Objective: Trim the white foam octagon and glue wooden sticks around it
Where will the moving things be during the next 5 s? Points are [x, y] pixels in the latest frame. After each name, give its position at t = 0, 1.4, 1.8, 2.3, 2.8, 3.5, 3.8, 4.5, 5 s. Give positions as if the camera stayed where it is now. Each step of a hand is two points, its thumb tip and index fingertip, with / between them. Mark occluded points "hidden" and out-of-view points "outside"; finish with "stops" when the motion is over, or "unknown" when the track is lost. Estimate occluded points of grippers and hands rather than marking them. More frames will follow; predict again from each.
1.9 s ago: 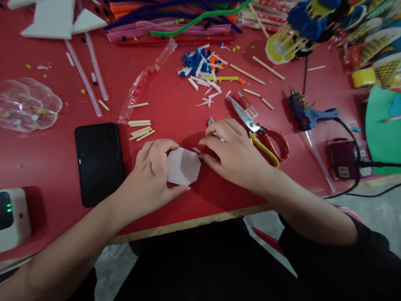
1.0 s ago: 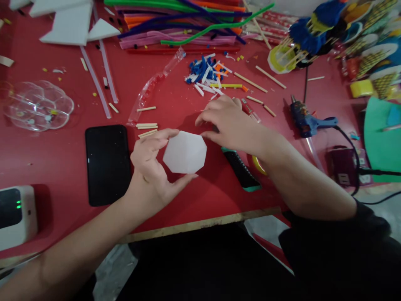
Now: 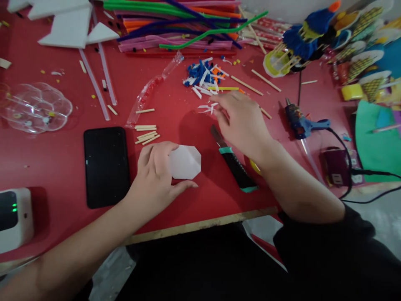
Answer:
black and green utility knife: [235, 164] [226, 175] [222, 177] [219, 176] [221, 176] [219, 176] [219, 177] [219, 180] [221, 182]
left hand: [196, 183]/[182, 147] [191, 181]/[187, 155] [193, 179]/[181, 161] [187, 173]/[178, 155] [188, 172]/[185, 165] [185, 172]/[189, 162] [185, 173]/[190, 160] [187, 174]/[188, 160] [188, 174]/[189, 163]
right hand: [219, 111]/[207, 102] [218, 172]/[205, 151] [210, 174]/[196, 157] [207, 170]/[191, 153] [208, 173]/[192, 158] [207, 172]/[192, 158] [208, 171]/[191, 155] [206, 175]/[197, 163] [209, 178]/[200, 168]

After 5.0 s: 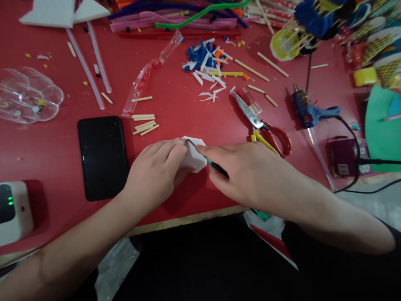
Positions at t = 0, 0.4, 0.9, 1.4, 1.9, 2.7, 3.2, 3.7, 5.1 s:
black and green utility knife: [224, 172] [225, 176] [228, 181] [231, 185] [233, 189] [238, 201] [241, 206] [249, 184] [232, 170]
left hand: [189, 165]/[189, 154] [189, 165]/[189, 154] [191, 165]/[188, 153] [191, 167]/[187, 152] [188, 164]/[185, 151] [192, 166]/[185, 146] [189, 165]/[185, 146] [196, 170]/[187, 154] [196, 175]/[198, 157]
right hand: [210, 169]/[201, 159] [214, 171]/[203, 162] [217, 174]/[201, 158] [220, 180]/[203, 160] [221, 182]/[204, 162] [229, 191]/[210, 170] [234, 198]/[215, 175] [238, 176]/[226, 155] [223, 163]/[208, 146]

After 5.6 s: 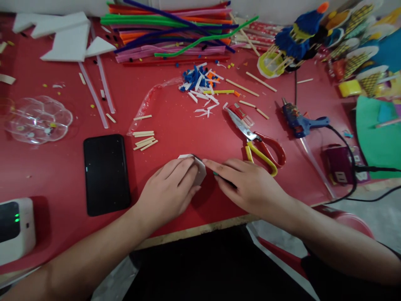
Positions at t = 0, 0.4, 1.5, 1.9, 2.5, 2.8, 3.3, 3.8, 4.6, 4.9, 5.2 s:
black and green utility knife: [228, 183] [230, 180] [230, 181] [229, 182] [227, 186] [228, 186] [228, 182] [228, 182] [233, 184] [236, 188] [236, 188]
left hand: [196, 185]/[196, 168] [196, 183]/[196, 165] [190, 184]/[197, 166] [189, 185]/[197, 167] [187, 188]/[197, 166] [186, 187]/[196, 165] [186, 188]/[196, 165] [186, 188]/[196, 166] [189, 186]/[196, 164] [187, 185]/[197, 165] [186, 185]/[196, 166]
right hand: [218, 176]/[200, 162] [220, 175]/[203, 163] [220, 175]/[203, 162] [220, 177]/[203, 166] [217, 178]/[201, 163] [217, 178]/[200, 162] [218, 174]/[200, 160] [216, 176]/[200, 163] [221, 178]/[202, 166] [223, 182]/[204, 170] [225, 184]/[205, 170]

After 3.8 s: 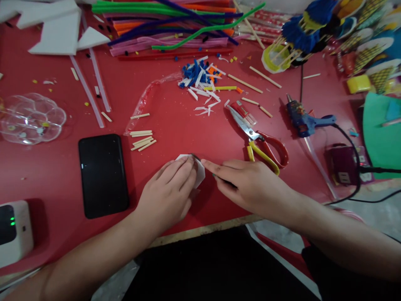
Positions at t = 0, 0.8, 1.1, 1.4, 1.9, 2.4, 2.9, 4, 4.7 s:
white foam octagon: [192, 171] [192, 171] [192, 171] [192, 171] [191, 173] [182, 182] [177, 174] [182, 179] [183, 182]
black and green utility knife: [229, 184] [234, 185] [236, 188] [236, 189] [241, 195] [236, 189] [217, 165] [215, 171] [217, 170]
left hand: [186, 189]/[196, 167] [189, 187]/[196, 165] [187, 187]/[197, 166] [186, 187]/[196, 167] [196, 189]/[196, 166] [187, 193]/[191, 173] [187, 180]/[179, 163] [187, 188]/[180, 197] [187, 187]/[180, 195]
right hand: [217, 178]/[200, 164] [221, 180]/[202, 167] [224, 184]/[205, 171] [226, 186]/[205, 171] [232, 192]/[208, 179] [232, 193]/[217, 173] [211, 160]/[196, 143] [199, 178]/[197, 183] [207, 173]/[205, 183]

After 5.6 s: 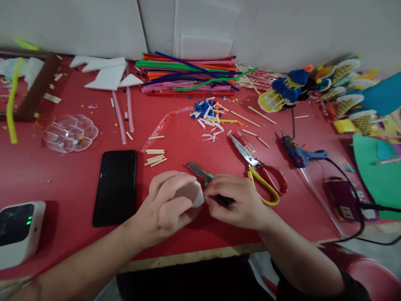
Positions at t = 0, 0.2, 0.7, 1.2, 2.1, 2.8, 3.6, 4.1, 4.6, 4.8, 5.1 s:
white foam octagon: [190, 196] [190, 197] [189, 200] [185, 200] [197, 164] [168, 153] [184, 185] [182, 177] stops
left hand: [192, 202]/[187, 208] [192, 203]/[187, 209] [192, 203]/[203, 189] [194, 201]/[194, 185] [166, 168]/[173, 137] [170, 160]/[155, 124] [189, 178]/[177, 146] [192, 180]/[182, 152] [190, 180]/[178, 148] [192, 180]/[180, 149] [192, 181]/[180, 151]
right hand: [208, 199]/[204, 205] [210, 198]/[208, 205] [224, 156]/[231, 163] [211, 124]/[207, 125] [213, 166]/[210, 169] [223, 156]/[224, 135] [204, 184]/[205, 190] [200, 187]/[197, 189] [202, 183]/[198, 188] [203, 184]/[200, 190] [206, 183]/[205, 190]

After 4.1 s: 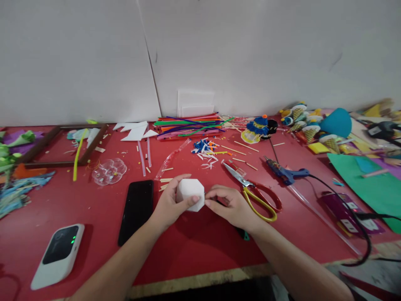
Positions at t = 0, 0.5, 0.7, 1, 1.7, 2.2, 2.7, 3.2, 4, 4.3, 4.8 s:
white foam octagon: [190, 195] [190, 192] [191, 193] [191, 193] [192, 194] [190, 195] [188, 195] [191, 212] stops
black and green utility knife: [229, 216] [229, 216] [229, 216] [229, 216] [229, 216] [229, 216] [229, 216] [232, 206] [230, 220] [234, 223] [241, 225]
left hand: [198, 197]/[189, 178] [197, 196]/[186, 174] [198, 197]/[188, 175] [198, 197]/[188, 176] [199, 198]/[189, 177] [196, 195]/[187, 180] [189, 189]/[180, 184] [191, 205]/[194, 196] [196, 197]/[196, 196] [196, 169]/[198, 168] [200, 182]/[202, 171]
right hand: [205, 202]/[203, 205] [206, 199]/[203, 204] [207, 200]/[205, 205] [210, 200]/[209, 205] [209, 201]/[206, 207] [218, 190]/[220, 196] [214, 164]/[206, 159] [234, 213]/[227, 204] [227, 223]/[213, 212] [230, 222]/[221, 208] [237, 222]/[227, 203]

